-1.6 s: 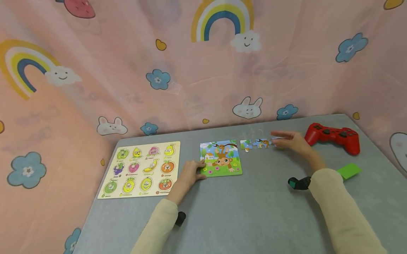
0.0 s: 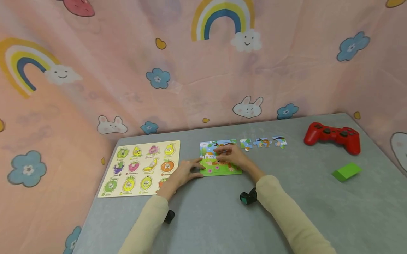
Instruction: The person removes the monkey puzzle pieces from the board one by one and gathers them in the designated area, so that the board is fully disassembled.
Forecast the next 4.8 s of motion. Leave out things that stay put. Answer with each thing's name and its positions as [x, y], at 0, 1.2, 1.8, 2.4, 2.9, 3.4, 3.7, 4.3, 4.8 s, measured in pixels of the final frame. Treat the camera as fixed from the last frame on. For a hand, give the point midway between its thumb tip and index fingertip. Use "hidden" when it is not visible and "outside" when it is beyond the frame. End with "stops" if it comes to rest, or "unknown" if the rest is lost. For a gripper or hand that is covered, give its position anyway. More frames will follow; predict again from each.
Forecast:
puzzle piece with white house: [207, 157] [207, 157] [207, 157] [209, 156] [210, 155] [211, 156] [215, 155] [221, 155] [232, 156]
right hand: [221, 154] [218, 156] [217, 157] [216, 157] [215, 156] [219, 154] [222, 154] [229, 155] [238, 155]

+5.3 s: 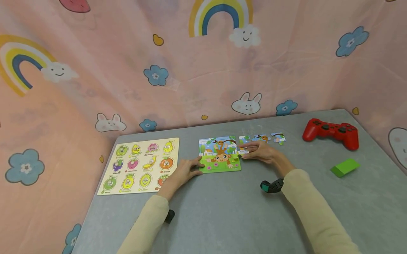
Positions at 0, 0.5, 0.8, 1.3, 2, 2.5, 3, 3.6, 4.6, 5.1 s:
puzzle piece with white house: [242, 152] [248, 153] [248, 153] stops
right hand: [246, 152] [253, 152] [254, 151] [254, 153] [256, 154] [256, 153] [257, 152] [251, 148] [229, 149] [226, 152]

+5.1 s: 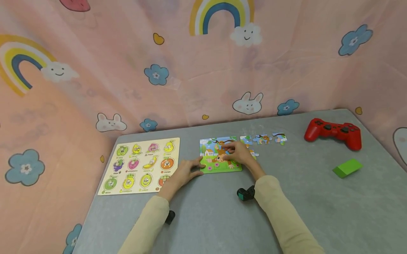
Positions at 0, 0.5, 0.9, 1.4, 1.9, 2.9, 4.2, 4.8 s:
puzzle piece with monkey face: [220, 155] [220, 154] [219, 153] [221, 153] [222, 153] [230, 154] [254, 154] [263, 153]
right hand: [227, 152] [227, 153] [226, 153] [227, 150] [229, 149] [240, 149] [262, 149] [271, 149]

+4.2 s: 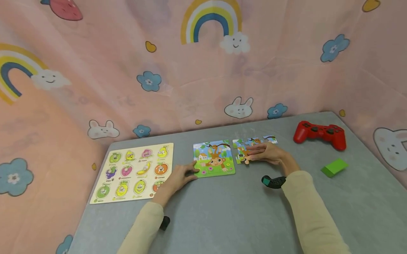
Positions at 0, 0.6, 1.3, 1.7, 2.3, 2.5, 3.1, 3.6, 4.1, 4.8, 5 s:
puzzle piece with monkey face: [247, 157] [255, 155] [258, 156] stops
right hand: [254, 152] [262, 151] [265, 152] [267, 153] [266, 154] [267, 154] [270, 149] [256, 150] [240, 152] [232, 154] [232, 155]

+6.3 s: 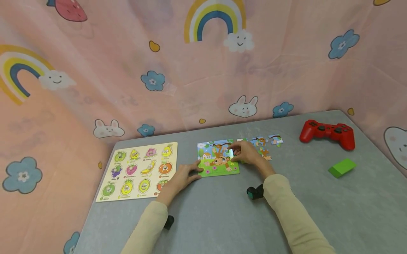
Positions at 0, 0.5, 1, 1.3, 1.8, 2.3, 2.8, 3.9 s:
puzzle piece with tree and sky: [230, 153] [231, 152] [237, 153] [241, 153] [249, 153] [261, 152] [273, 152] [282, 152]
right hand: [235, 155] [237, 152] [244, 152] [250, 152] [258, 152] [268, 151] [281, 150] [290, 150]

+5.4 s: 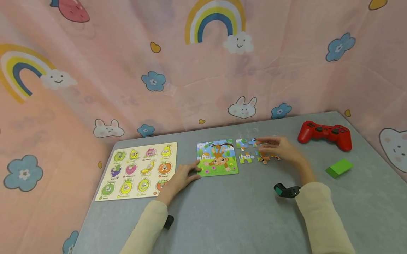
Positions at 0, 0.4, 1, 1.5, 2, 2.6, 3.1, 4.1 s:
green puzzle piece with flowers: [205, 171] [205, 171] [205, 171] [205, 171] [204, 170] [203, 168] [204, 167] [223, 165]
right hand: [263, 145] [245, 151] [220, 159] [215, 164] [213, 165] [211, 167] [214, 165] [234, 163]

